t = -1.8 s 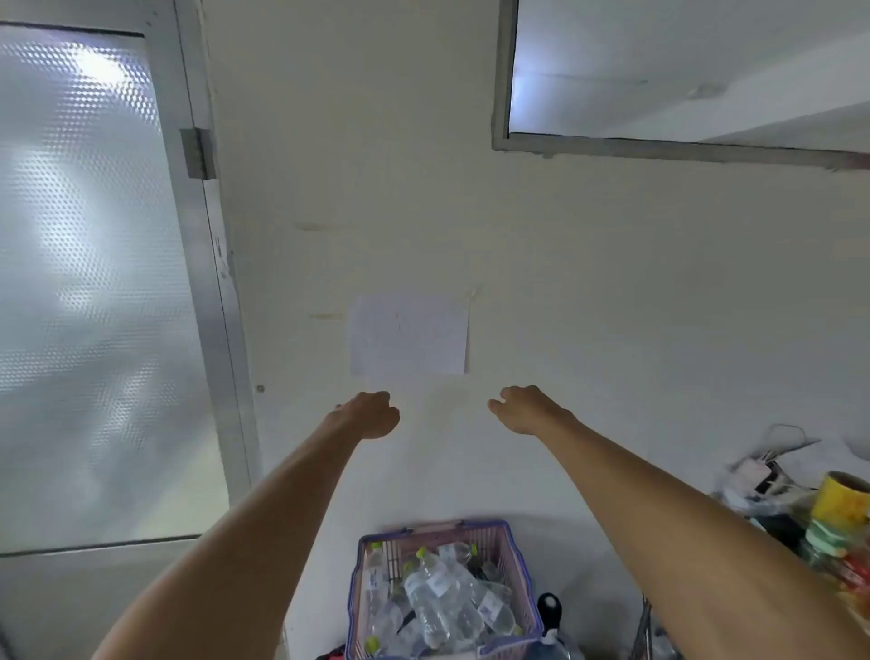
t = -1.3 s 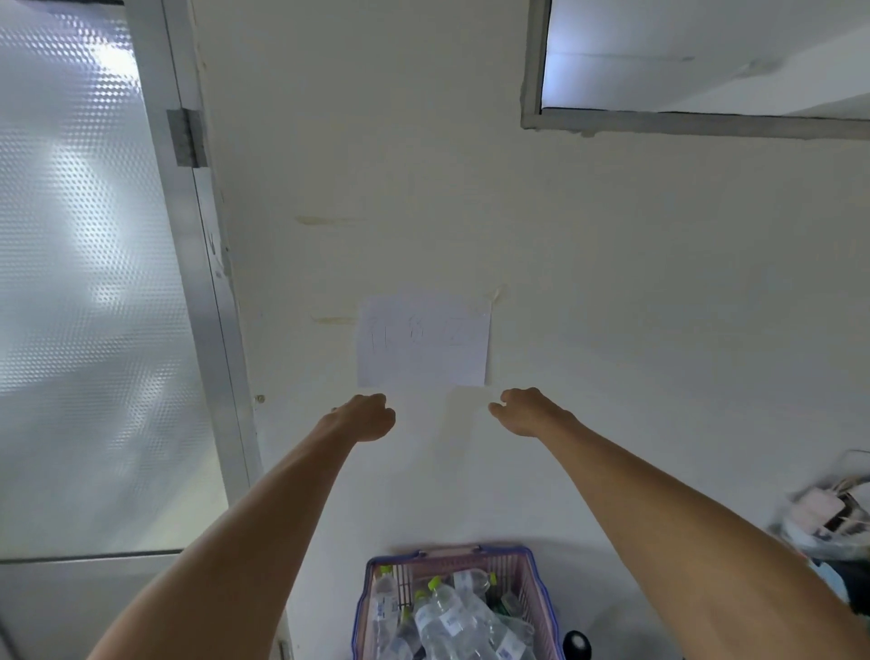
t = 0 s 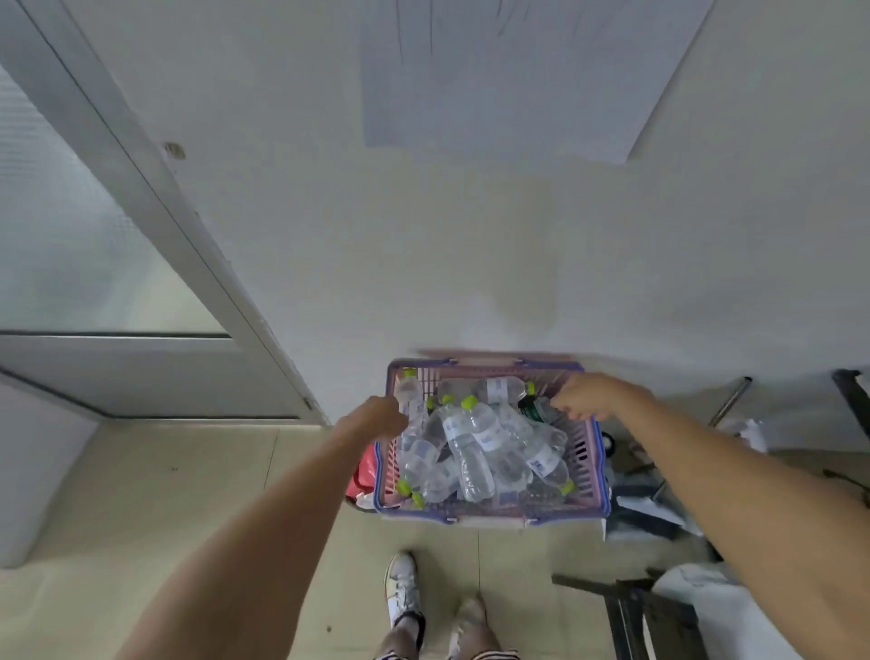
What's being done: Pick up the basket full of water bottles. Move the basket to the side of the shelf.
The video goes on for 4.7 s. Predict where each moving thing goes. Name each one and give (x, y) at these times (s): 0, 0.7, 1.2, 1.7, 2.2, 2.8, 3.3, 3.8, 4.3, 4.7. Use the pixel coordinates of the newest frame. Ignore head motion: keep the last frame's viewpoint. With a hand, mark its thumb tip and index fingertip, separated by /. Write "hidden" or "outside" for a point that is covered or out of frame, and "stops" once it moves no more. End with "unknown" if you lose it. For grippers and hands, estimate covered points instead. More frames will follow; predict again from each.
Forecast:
pink basket with blue handles: (489, 442) (490, 439) (492, 441) (491, 441) (495, 451) (485, 515) (468, 632) outside outside outside
clear water bottle with lime cap: (465, 452) (465, 452) (468, 448) (466, 448) (470, 461) (454, 506) (449, 596) outside outside outside
clear water bottle with lime cap: (495, 444) (495, 444) (496, 442) (496, 443) (500, 449) (492, 513) (475, 637) outside outside outside
clear water bottle with lime cap: (419, 457) (419, 457) (419, 462) (421, 462) (418, 471) (403, 484) (417, 531) outside outside outside
clear water bottle with lime cap: (536, 450) (536, 450) (536, 452) (534, 451) (543, 463) (535, 562) outside outside outside outside
clear water bottle with lime cap: (409, 404) (409, 404) (409, 408) (409, 408) (411, 415) (429, 430) (468, 498) outside outside outside
clear water bottle with lime cap: (440, 480) (440, 480) (440, 478) (441, 480) (440, 494) (410, 520) (401, 568) outside outside outside
left hand: (397, 417)/(391, 424) (395, 469)/(384, 465) (393, 459)/(383, 461) (394, 443)/(394, 441) (385, 452)/(384, 452) (384, 449)/(379, 449) (426, 484)/(417, 480) outside outside outside
right hand: (554, 406)/(568, 415) (580, 455)/(605, 447) (582, 451)/(592, 453) (579, 447)/(591, 452) (593, 458)/(605, 460) (595, 583)/(604, 604) outside outside outside outside

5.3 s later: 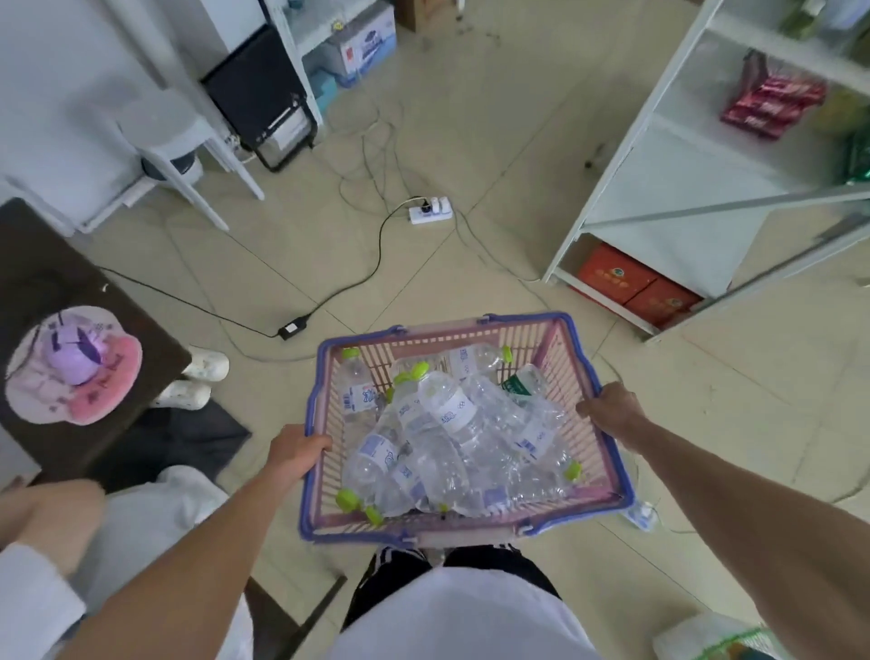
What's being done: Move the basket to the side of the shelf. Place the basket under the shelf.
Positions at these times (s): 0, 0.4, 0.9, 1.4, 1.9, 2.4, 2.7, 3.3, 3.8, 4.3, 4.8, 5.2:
pink basket with blue handles: (459, 430) (447, 267) (470, 134) (497, 28) outside outside outside outside (551, 103) (563, 143) (581, 158) (583, 162)
clear water bottle with lime cap: (430, 446) (420, 293) (443, 161) (477, 57) outside outside outside outside (562, 106) (575, 149) (591, 164) (595, 168)
clear water bottle with lime cap: (462, 420) (455, 282) (470, 169) (504, 69) outside outside outside (588, 26) (540, 134) (550, 174) (566, 195) (572, 200)
clear water bottle with lime cap: (371, 461) (363, 268) (406, 99) outside outside outside outside outside (575, 62) (583, 105) (596, 116) (600, 119)
clear water bottle with lime cap: (527, 430) (501, 253) (523, 114) outside outside outside outside outside (549, 107) (556, 145) (570, 161) (577, 166)
clear water bottle with lime cap: (357, 395) (356, 225) (404, 69) outside outside outside outside outside (596, 69) (600, 113) (613, 127) (617, 129)
clear water bottle with lime cap: (402, 484) (394, 330) (414, 195) (449, 94) (480, 8) outside outside outside (539, 99) (556, 144) (572, 158) (574, 163)
left hand: (327, 443)/(322, 447) (332, 290)/(325, 295) (364, 152)/(358, 154) (402, 63)/(393, 69) outside outside outside outside (566, 84)/(563, 84) (587, 135)/(582, 128) (607, 148)/(602, 148) (609, 150)/(606, 148)
right hand: (581, 412)/(593, 415) (561, 273)/(570, 280) (564, 170)/(569, 177) (585, 65)/(590, 65) outside outside outside (583, 49)/(580, 45) (522, 151)/(514, 148) (527, 193)/(524, 190) (546, 215)/(544, 217) (555, 220)/(550, 225)

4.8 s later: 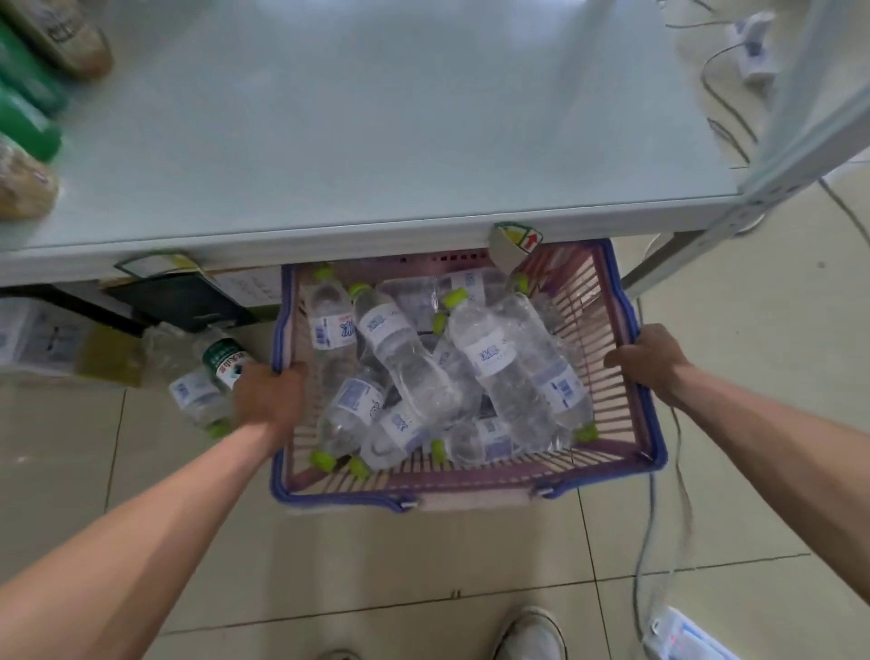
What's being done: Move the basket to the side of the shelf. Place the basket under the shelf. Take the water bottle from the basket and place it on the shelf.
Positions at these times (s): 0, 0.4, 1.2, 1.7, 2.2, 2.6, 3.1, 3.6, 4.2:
pink basket with blue handles: (462, 374) (471, 358) (463, 368) (471, 366) (465, 370) (459, 375) stops
clear water bottle with lime cap: (406, 357) (409, 340) (407, 345) (412, 349) (408, 350) (408, 350) (408, 350) (408, 345) (404, 376)
clear water bottle with lime cap: (499, 367) (502, 346) (516, 360) (513, 363) (519, 365) (519, 365) (519, 365) (519, 364) (518, 356)
clear water bottle with lime cap: (352, 408) (359, 384) (338, 427) (370, 422) (340, 437) stops
clear water bottle with lime cap: (553, 374) (556, 350) stops
clear water bottle with lime cap: (398, 430) (406, 401) (385, 445) (417, 443) (396, 433) stops
left hand: (302, 366)/(298, 382) (304, 357)/(297, 369) (305, 350)/(305, 363) (311, 353)/(310, 366) (313, 344)/(271, 335) (388, 352)/(357, 357) (407, 385)/(378, 381) (424, 318)/(397, 344) (428, 407)/(385, 376)
right hand: (609, 364)/(619, 365) (604, 336)/(614, 339) (597, 334)/(603, 327) (600, 330)/(601, 336) (593, 338)/(626, 331) (558, 316)/(600, 306) (489, 339)/(515, 303) (500, 368)/(527, 360) (513, 396)/(520, 363)

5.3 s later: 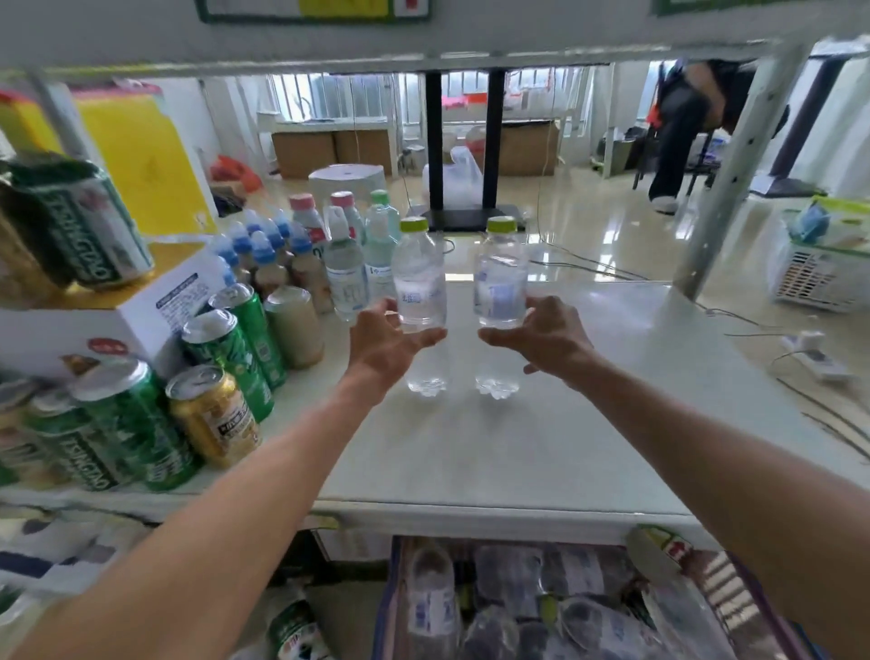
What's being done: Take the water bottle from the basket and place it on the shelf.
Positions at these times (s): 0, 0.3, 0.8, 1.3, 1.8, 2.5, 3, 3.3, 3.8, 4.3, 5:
clear water bottle with lime cap: (421, 308) (416, 292) stops
clear water bottle with lime cap: (500, 308) (466, 294) stops
clear water bottle with lime cap: outside outside outside outside outside outside (517, 649) (530, 608) (610, 395) (549, 301) (524, 301)
clear water bottle with lime cap: outside outside outside outside outside outside (673, 658) (746, 549) (776, 257) (634, 308) (573, 306)
left hand: (449, 337)/(415, 315) (438, 324)/(405, 297) (437, 330)/(417, 310) (490, 596)/(508, 598) outside outside outside/(529, 630) (539, 656)/(537, 604) (639, 428)/(594, 409) (584, 313)/(525, 309) (530, 348)/(497, 332)
right hand: (481, 333)/(495, 313) (451, 327)/(466, 302) (452, 336)/(476, 305) (608, 569)/(621, 591) outside outside/(657, 617) outside/(652, 659) (714, 639)/(698, 589) (725, 296)/(709, 310) (600, 326)/(631, 357) (555, 340)/(566, 329)

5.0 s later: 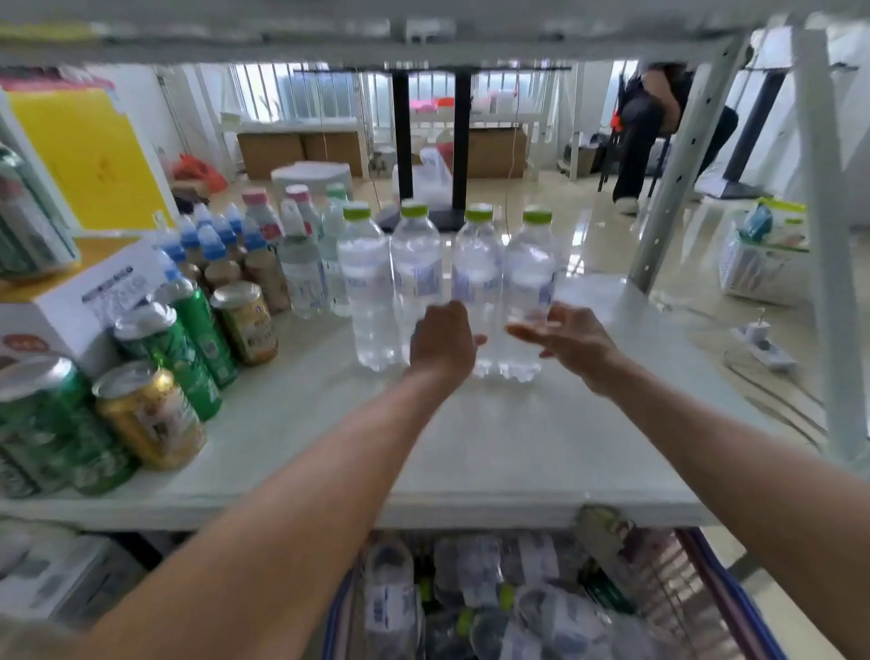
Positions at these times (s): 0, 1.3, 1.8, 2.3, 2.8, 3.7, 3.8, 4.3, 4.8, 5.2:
clear water bottle with lime cap: (390, 599) (390, 599) (395, 623) (401, 611) (462, 627) (644, 309) (640, 296) (616, 296) (591, 289) (582, 288)
clear water bottle with lime cap: hidden outside outside outside (600, 627) (777, 293) (738, 301) (680, 307) (649, 298) (642, 296)
left hand: (484, 335)/(452, 320) (439, 656)/outside (412, 631)/(388, 624) (429, 634)/(383, 625) (472, 642)/(430, 603) (672, 349)/(608, 305) (666, 330)/(608, 295) (634, 328)/(585, 315) (598, 335)/(549, 331) (580, 350)/(549, 353)
right hand: (508, 326)/(520, 317) outside outside outside outside/(596, 641) (725, 350)/(720, 310) (696, 348)/(692, 312) (641, 347)/(651, 321) (615, 338)/(623, 308) (606, 339)/(617, 305)

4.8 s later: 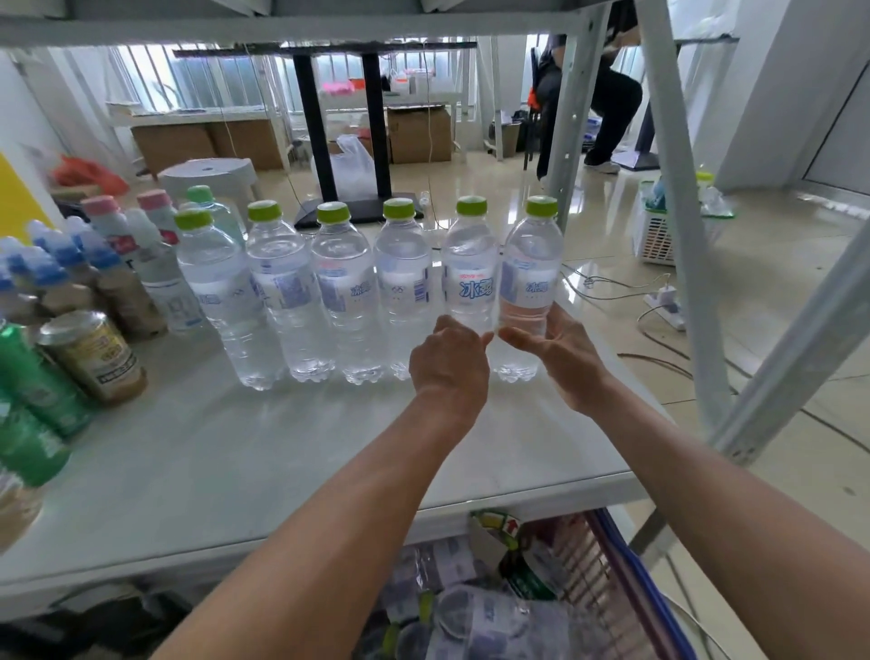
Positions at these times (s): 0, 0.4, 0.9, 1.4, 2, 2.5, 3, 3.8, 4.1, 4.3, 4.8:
clear water bottle with lime cap: outside outside outside outside outside outside outside (190, 364) (207, 342) (202, 341) (213, 335)
clear water bottle with lime cap: (506, 626) (506, 626) (506, 626) (496, 627) (496, 624) (516, 607) (579, 457) (293, 343) (285, 331) (283, 326) (282, 324)
left hand: (485, 331)/(440, 331) (469, 349)/(443, 354) outside outside outside outside outside (251, 390)/(218, 368) (249, 377)/(223, 342) (237, 371)/(214, 334) (255, 393)/(225, 362)
right hand: (499, 333)/(510, 300) (493, 335)/(505, 297) (586, 392)/(602, 437) outside/(506, 590) outside/(506, 607) outside/(517, 599) (545, 558)/(543, 490) (261, 392)/(307, 319) (256, 382)/(305, 321) (257, 374)/(305, 321) (287, 425)/(313, 380)

